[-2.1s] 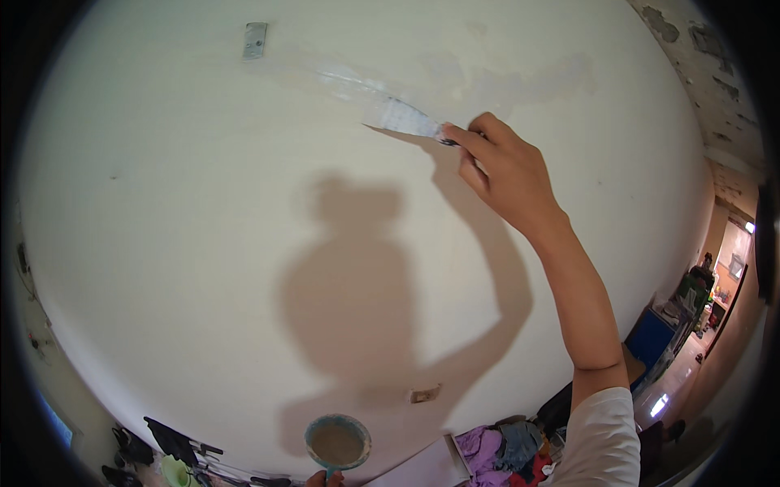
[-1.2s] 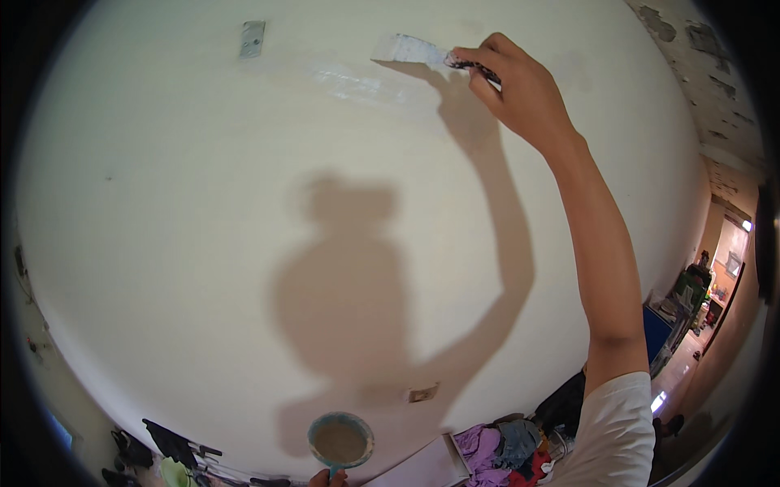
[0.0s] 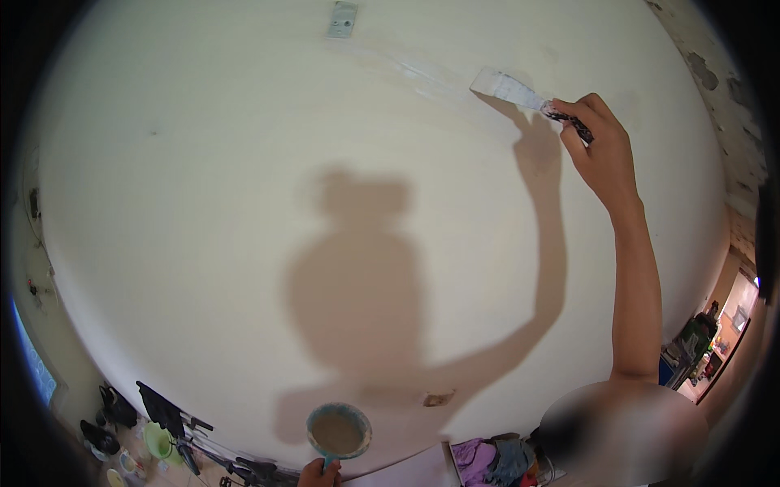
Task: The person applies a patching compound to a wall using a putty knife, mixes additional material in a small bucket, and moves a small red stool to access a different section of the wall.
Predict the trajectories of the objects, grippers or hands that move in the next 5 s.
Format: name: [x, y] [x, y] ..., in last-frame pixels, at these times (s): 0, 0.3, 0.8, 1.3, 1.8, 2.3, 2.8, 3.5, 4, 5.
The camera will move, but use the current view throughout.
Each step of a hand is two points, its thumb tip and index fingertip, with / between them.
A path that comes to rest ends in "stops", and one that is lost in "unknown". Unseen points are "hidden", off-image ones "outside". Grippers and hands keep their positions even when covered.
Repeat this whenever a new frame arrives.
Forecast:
putty knife with black handle: [536, 103] [431, 80] [386, 69] [456, 106] [544, 179] [610, 198] [611, 160] [648, 151] [624, 155] [635, 158]
blue plastic dipper of compound: [339, 432] [339, 431] [323, 437] [338, 434] [348, 432] [355, 430] [351, 430] [353, 425] [363, 424] [366, 429]
left hand: [332, 464]/[336, 471] [334, 462]/[338, 471] [325, 470]/[329, 478] [333, 466]/[337, 472] [339, 465]/[341, 469] [342, 460]/[346, 467] [341, 462]/[342, 470] [343, 458]/[341, 466] [351, 455]/[350, 463] [355, 461]/[354, 468]
right hand: [568, 126]/[559, 107] [468, 102]/[453, 82] [411, 88]/[406, 74] [490, 131]/[480, 115] [568, 207]/[560, 188] [613, 226]/[615, 210] [614, 176]/[615, 172] [650, 158]/[648, 159] [631, 164]/[625, 169] [643, 165]/[636, 173]

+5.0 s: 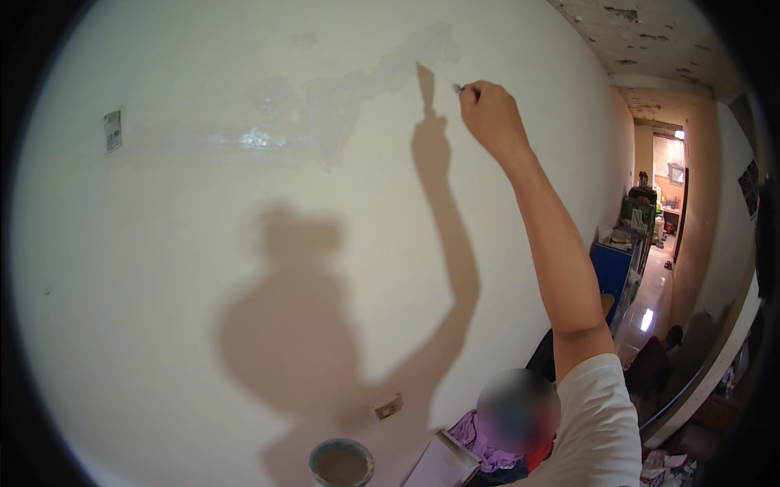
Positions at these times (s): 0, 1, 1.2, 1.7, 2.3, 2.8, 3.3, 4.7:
putty knife with black handle: [456, 88] [457, 39] [454, 32] [411, 68] [369, 274] [340, 453] outside outside
blue plastic dipper of compound: [341, 464] [343, 465] [342, 467] [344, 466] [342, 473] outside outside outside
right hand: [466, 91]/[466, 102] [465, 41]/[467, 49] [461, 36]/[464, 46] [427, 69]/[436, 90] [412, 277]/[388, 287] [367, 440]/[360, 443] [354, 478]/[356, 476] [360, 456]/[354, 450]

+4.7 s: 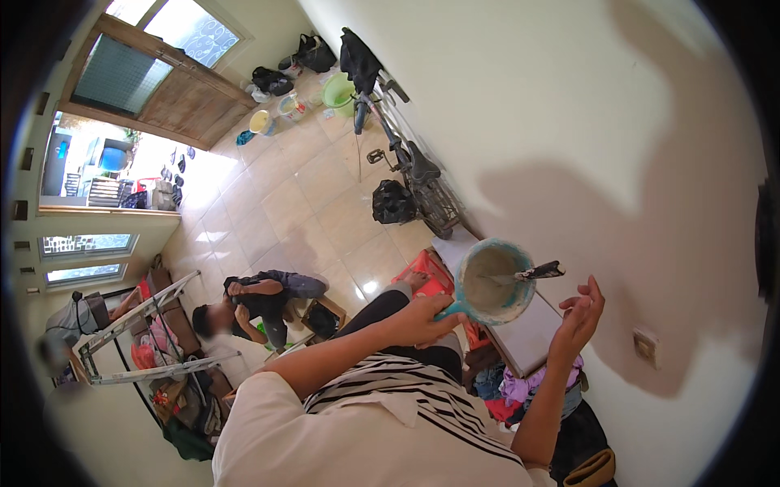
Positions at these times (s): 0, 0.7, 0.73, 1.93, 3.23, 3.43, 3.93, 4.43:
putty knife with black handle: [522, 275] [440, 216] [434, 214] [261, 143] [303, 92] [307, 89] stops
blue plastic dipper of compound: [495, 281] [424, 226] [419, 224] [262, 153] [302, 99] [307, 96] stops
small green plastic cup: hidden hidden hidden [339, 100] [339, 100] [343, 100] [334, 86] [307, 81]
left hand: [462, 317]/[449, 323] [405, 253]/[404, 260] [401, 250]/[400, 257] [260, 168]/[265, 174] [298, 108]/[300, 113] [302, 106]/[304, 111] [306, 104]/[307, 110] [309, 103]/[311, 108]
right hand: [581, 294]/[588, 277] [506, 290]/[507, 286] [504, 286]/[505, 283] [345, 166]/[350, 167] [347, 105]/[358, 99] [349, 105]/[356, 102] [348, 88]/[352, 84] [324, 82]/[323, 75]

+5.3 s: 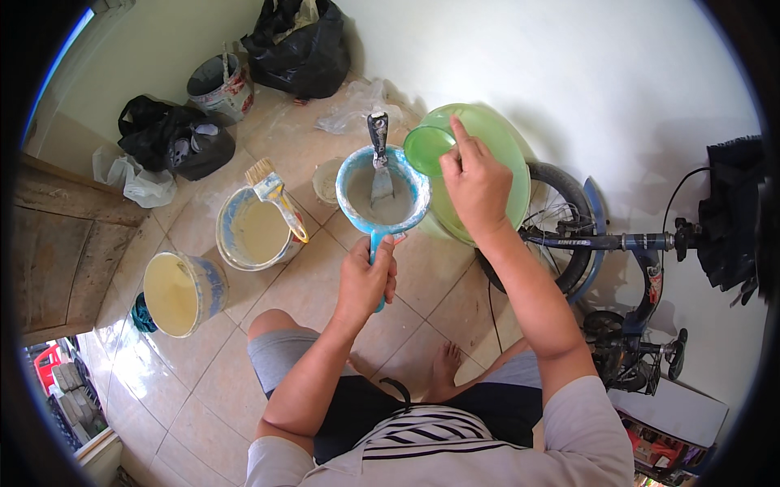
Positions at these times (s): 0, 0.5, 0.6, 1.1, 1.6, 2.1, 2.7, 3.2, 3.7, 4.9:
putty knife with black handle: [379, 159] [381, 160] [380, 162] [377, 167] [402, 186] [398, 211] [419, 216] [411, 203] [391, 219] [400, 211]
blue plastic dipper of compound: [383, 191] [383, 191] [383, 191] [378, 199] [394, 216] [394, 213] [398, 217] [396, 218] [393, 214] [389, 218]
small green plastic cup: [430, 149] [425, 150] [428, 155] [454, 185] hidden hidden hidden hidden hidden hidden
left hand: [390, 236]/[393, 256] [391, 236]/[393, 253] [390, 237]/[392, 254] [383, 249]/[379, 272] [388, 271]/[385, 283] [391, 267]/[382, 284] [392, 272]/[383, 288] [391, 272]/[382, 289] [387, 270]/[379, 288] [382, 273]/[375, 291]
right hand: [454, 154]/[453, 118] [453, 163]/[448, 127] [454, 161]/[454, 126] [464, 182]/[469, 184] [395, 173]/[403, 153] [400, 222]/[413, 208] [422, 217]/[435, 208] [411, 211]/[424, 199] [394, 234]/[404, 218] [399, 203]/[414, 195]

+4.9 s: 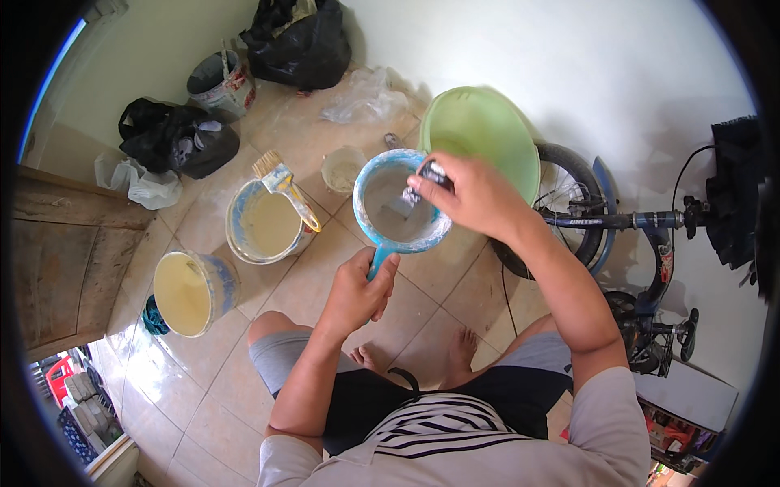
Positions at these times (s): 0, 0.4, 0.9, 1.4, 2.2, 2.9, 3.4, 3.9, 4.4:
putty knife with black handle: [412, 194] [413, 173] [404, 166] [319, 151] [346, 175] [340, 186] [329, 175] [322, 174] [343, 173]
blue plastic dipper of compound: [401, 202] [401, 204] [400, 206] [330, 191] [352, 213] [345, 218] [343, 205] [333, 204] [348, 209]
flat metal scraper with orange grip: hidden hidden hidden [395, 217] [414, 233] [435, 247] [418, 242] [396, 245] [410, 270]
left hand: [397, 257]/[389, 276] [395, 259]/[386, 278] [391, 258]/[384, 275] [329, 246]/[335, 259] [347, 261]/[349, 274] [342, 263]/[346, 275] [375, 259]/[363, 261] [371, 253]/[359, 251] [385, 268]/[371, 261]
right hand: [411, 184]/[426, 177] [411, 170]/[432, 162] [403, 149]/[419, 133] [400, 230]/[420, 221] [424, 249]/[426, 243] [456, 258]/[454, 257] [425, 267]/[422, 262] [399, 267]/[397, 269] [334, 160]/[340, 131]

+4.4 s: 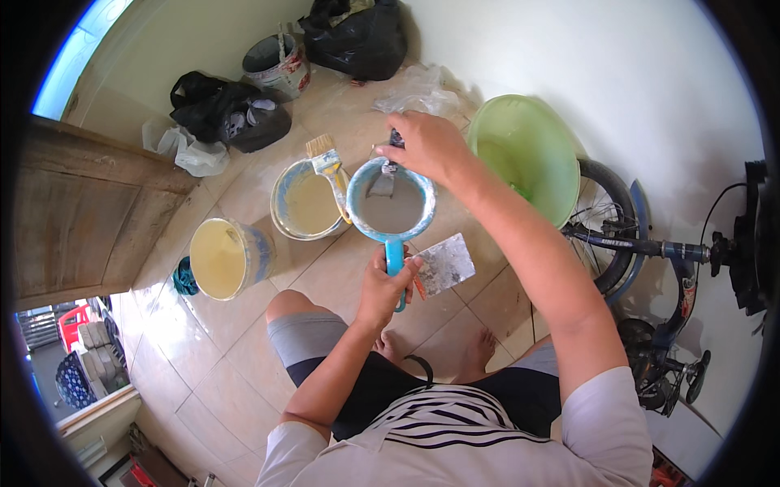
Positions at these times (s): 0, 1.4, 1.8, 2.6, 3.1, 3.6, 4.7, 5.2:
putty knife with black handle: [389, 166] [417, 181] [408, 216] [456, 215] [443, 232] [458, 221] [511, 206] [481, 208]
blue plastic dipper of compound: [390, 200] [375, 184] [384, 187] [336, 174] [337, 177] [343, 177] [404, 186] [417, 193]
flat metal scraper with orange grip: [441, 265] [434, 252] [435, 262] [417, 219] [410, 232] [420, 225] [456, 258] [461, 276]
left hand: [418, 260]/[405, 252] [408, 243]/[394, 240] [417, 249]/[403, 244] [387, 219]/[375, 220] [387, 225]/[375, 224] [392, 227]/[378, 223] [437, 249]/[424, 240] [446, 265]/[431, 255]
right hand: [382, 152]/[390, 125] [449, 201]/[456, 187] [434, 210]/[431, 200] [467, 269]/[473, 239] [455, 266]/[461, 243] [468, 255]/[476, 235] [537, 243]/[535, 231] [510, 218]/[513, 210]

